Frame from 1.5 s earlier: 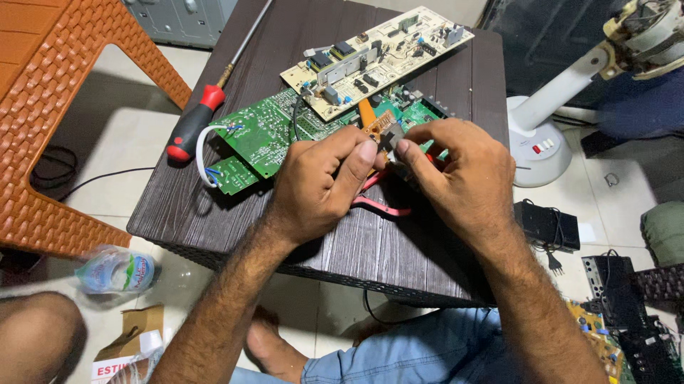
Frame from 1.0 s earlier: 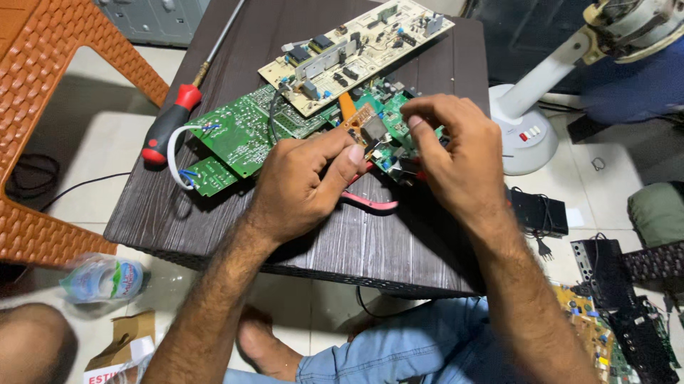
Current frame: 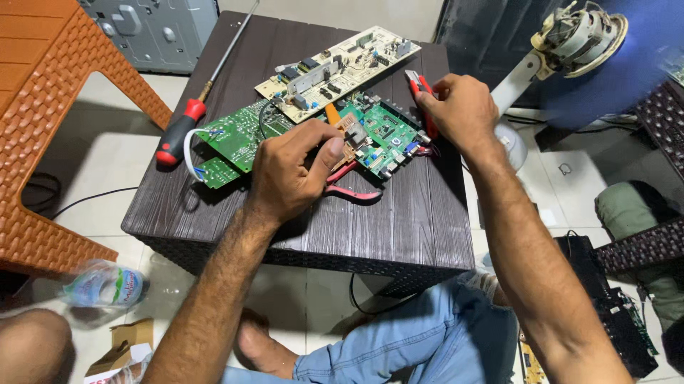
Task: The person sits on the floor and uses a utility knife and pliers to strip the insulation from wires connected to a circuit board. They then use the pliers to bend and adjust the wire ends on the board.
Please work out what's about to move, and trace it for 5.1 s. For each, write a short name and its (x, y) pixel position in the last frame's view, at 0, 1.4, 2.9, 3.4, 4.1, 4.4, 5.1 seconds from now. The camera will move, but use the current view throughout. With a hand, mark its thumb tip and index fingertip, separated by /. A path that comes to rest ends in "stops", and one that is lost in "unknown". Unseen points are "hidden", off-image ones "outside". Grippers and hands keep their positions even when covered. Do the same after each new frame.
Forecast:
left hand: (340, 138)/(344, 145) (353, 147)/(350, 143) (354, 142)/(354, 142) (358, 147)/(357, 139) (353, 146)/(349, 148) (352, 146)/(346, 147) (359, 150)/(350, 147)
right hand: (419, 96)/(433, 90) (360, 132)/(363, 132) (360, 150)/(359, 152) (364, 147)/(361, 143) (364, 146)/(357, 134) (362, 145)/(350, 133) (358, 146)/(350, 138)

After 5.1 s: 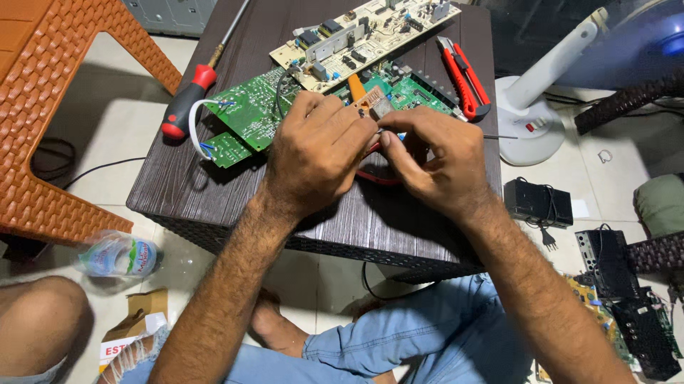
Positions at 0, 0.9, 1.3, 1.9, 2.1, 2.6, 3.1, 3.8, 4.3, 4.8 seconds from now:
red-handled needle-nose pliers: (368, 170) (368, 170) (368, 170) (368, 170) (368, 170) (368, 170) (368, 170) (368, 170) (400, 228) (400, 136)
black cable: (278, 100) (281, 105) (276, 105) (278, 103) (279, 103) (278, 100) (267, 98) (265, 101) (262, 101) (261, 94)
left hand: (385, 135)/(374, 130) (380, 132)/(368, 150) (375, 131)/(363, 145) (373, 128)/(373, 145) (375, 136)/(371, 149) (377, 140)/(365, 149) (353, 114)/(353, 98) (361, 121)/(353, 117) (350, 113)/(354, 115) (348, 118)/(354, 112)
right hand: (383, 130)/(375, 120) (383, 137)/(382, 137) (380, 132)/(371, 124) (386, 132)/(375, 136) (382, 136)/(373, 138) (385, 140)/(391, 154) (391, 161)/(393, 162) (411, 254)/(420, 211) (409, 230)/(404, 202) (381, 150)/(395, 118)

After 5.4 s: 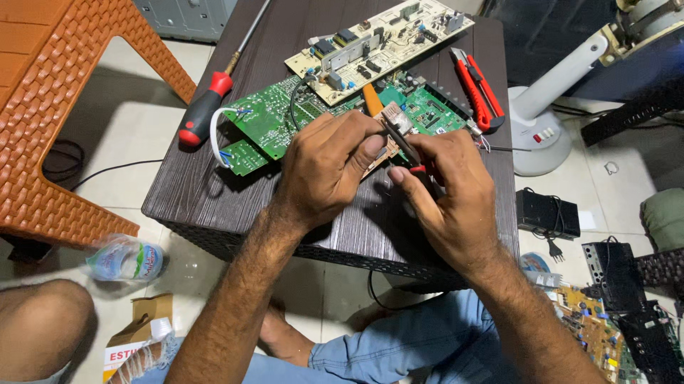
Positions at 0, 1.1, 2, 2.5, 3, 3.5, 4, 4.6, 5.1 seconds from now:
red-handled needle-nose pliers: (411, 157) (417, 152) (427, 153) (414, 156) (420, 167) (445, 195) (434, 170) (412, 162) (416, 172)
black cable: (293, 111) (302, 118) (291, 113) (289, 115) (295, 111) (309, 111) (293, 106) (298, 118) (308, 116)
left hand: (379, 139)/(380, 144) (383, 138)/(371, 152) (385, 136)/(382, 135) (387, 141)/(378, 140) (391, 147)/(382, 143) (391, 161)/(393, 148) (371, 138)/(372, 137) (378, 140)/(381, 153) (380, 144)/(390, 150)
right hand: (396, 171)/(408, 140) (402, 155)/(420, 142) (405, 163)/(416, 133) (398, 168)/(404, 146) (404, 176)/(394, 153) (434, 180)/(400, 207) (406, 182)/(400, 152) (395, 173)/(394, 146) (418, 172)/(384, 185)

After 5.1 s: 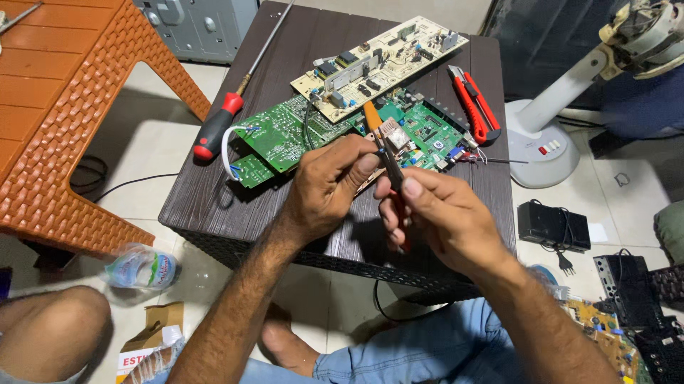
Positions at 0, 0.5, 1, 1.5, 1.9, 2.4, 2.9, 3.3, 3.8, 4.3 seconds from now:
red-handled needle-nose pliers: (397, 181) (392, 177) (392, 168) (395, 164) (405, 168) (385, 165) (409, 190) (400, 175) (393, 171) (393, 179)
left hand: (373, 157)/(383, 162) (369, 153)/(374, 170) (366, 147)/(376, 175) (366, 162)/(364, 185) (367, 159)/(369, 187) (365, 156)/(369, 170) (376, 170)/(380, 177) (391, 164)/(382, 151) (364, 157)/(374, 169) (365, 160)/(372, 172)
right hand: (408, 183)/(378, 195) (393, 190)/(376, 174) (382, 181)/(394, 159) (398, 178)/(407, 156) (405, 187)/(407, 160) (389, 180)/(373, 187) (419, 176)/(393, 205) (410, 171)/(383, 188) (384, 187)/(386, 158) (386, 193)/(382, 164)

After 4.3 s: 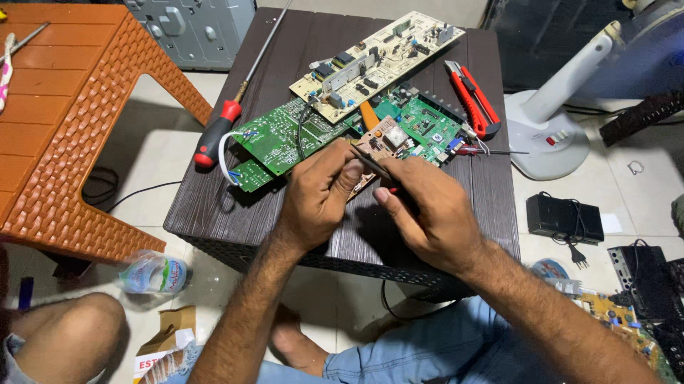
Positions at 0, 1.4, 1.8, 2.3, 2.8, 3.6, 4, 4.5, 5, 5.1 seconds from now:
red-handled needle-nose pliers: (385, 177) (384, 175) (393, 188) (380, 169) (376, 168) (391, 197) (388, 181) (383, 179) (379, 171) (378, 171)
black cable: (299, 140) (299, 141) (309, 136) (307, 139) (303, 142) (318, 141) (304, 138) (301, 137) (300, 143) (301, 143)
left hand: (354, 160)/(364, 171) (353, 158)/(358, 156) (355, 163)/(368, 165) (354, 160)/(366, 163) (349, 165)/(362, 171) (352, 177)/(362, 184) (350, 165)/(361, 174) (352, 165)/(360, 168) stops
right hand: (378, 191)/(373, 163) (380, 189)/(360, 185) (404, 182)/(377, 204) (372, 185)/(374, 156) (381, 175)/(379, 162) (407, 198)/(377, 228) (374, 201)/(364, 190) (376, 193)/(372, 159) (378, 181)/(381, 162) (380, 179)/(381, 164)

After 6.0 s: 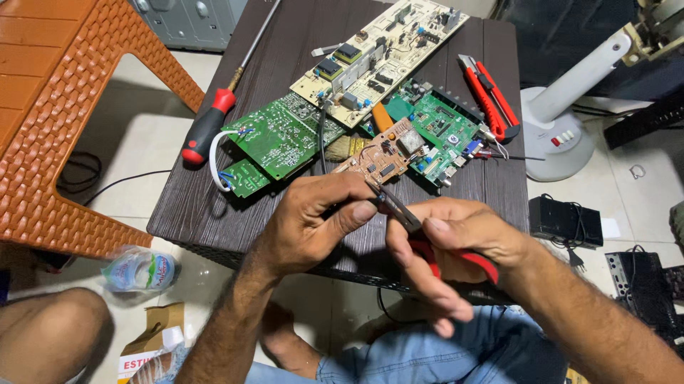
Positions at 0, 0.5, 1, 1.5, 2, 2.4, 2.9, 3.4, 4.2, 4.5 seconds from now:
red-handled needle-nose pliers: (413, 225) (416, 199) (401, 183) (402, 189) (400, 193) (397, 195) (397, 195) (396, 202) (408, 218) (399, 204)
black cable: (322, 149) (301, 141) (301, 148) (308, 143) (310, 146) (303, 146) (297, 144) (314, 147) (318, 150) (308, 149)
left hand: (371, 208)/(377, 211) (356, 175)/(361, 163) (358, 174)/(374, 168) (361, 180)/(376, 172) (363, 177)/(377, 176) (369, 187)/(374, 180) (363, 186)/(373, 172) (377, 195)/(373, 198) (373, 208)/(378, 200) (373, 195)/(362, 204)
right hand: (429, 229)/(407, 261) (394, 217)/(386, 193) (397, 198)/(397, 165) (388, 200)/(385, 166) (384, 205)/(381, 172) (383, 208)/(378, 176) (384, 211)/(383, 180) (386, 216)/(380, 206) (422, 227)/(402, 255) (379, 221)/(406, 227)

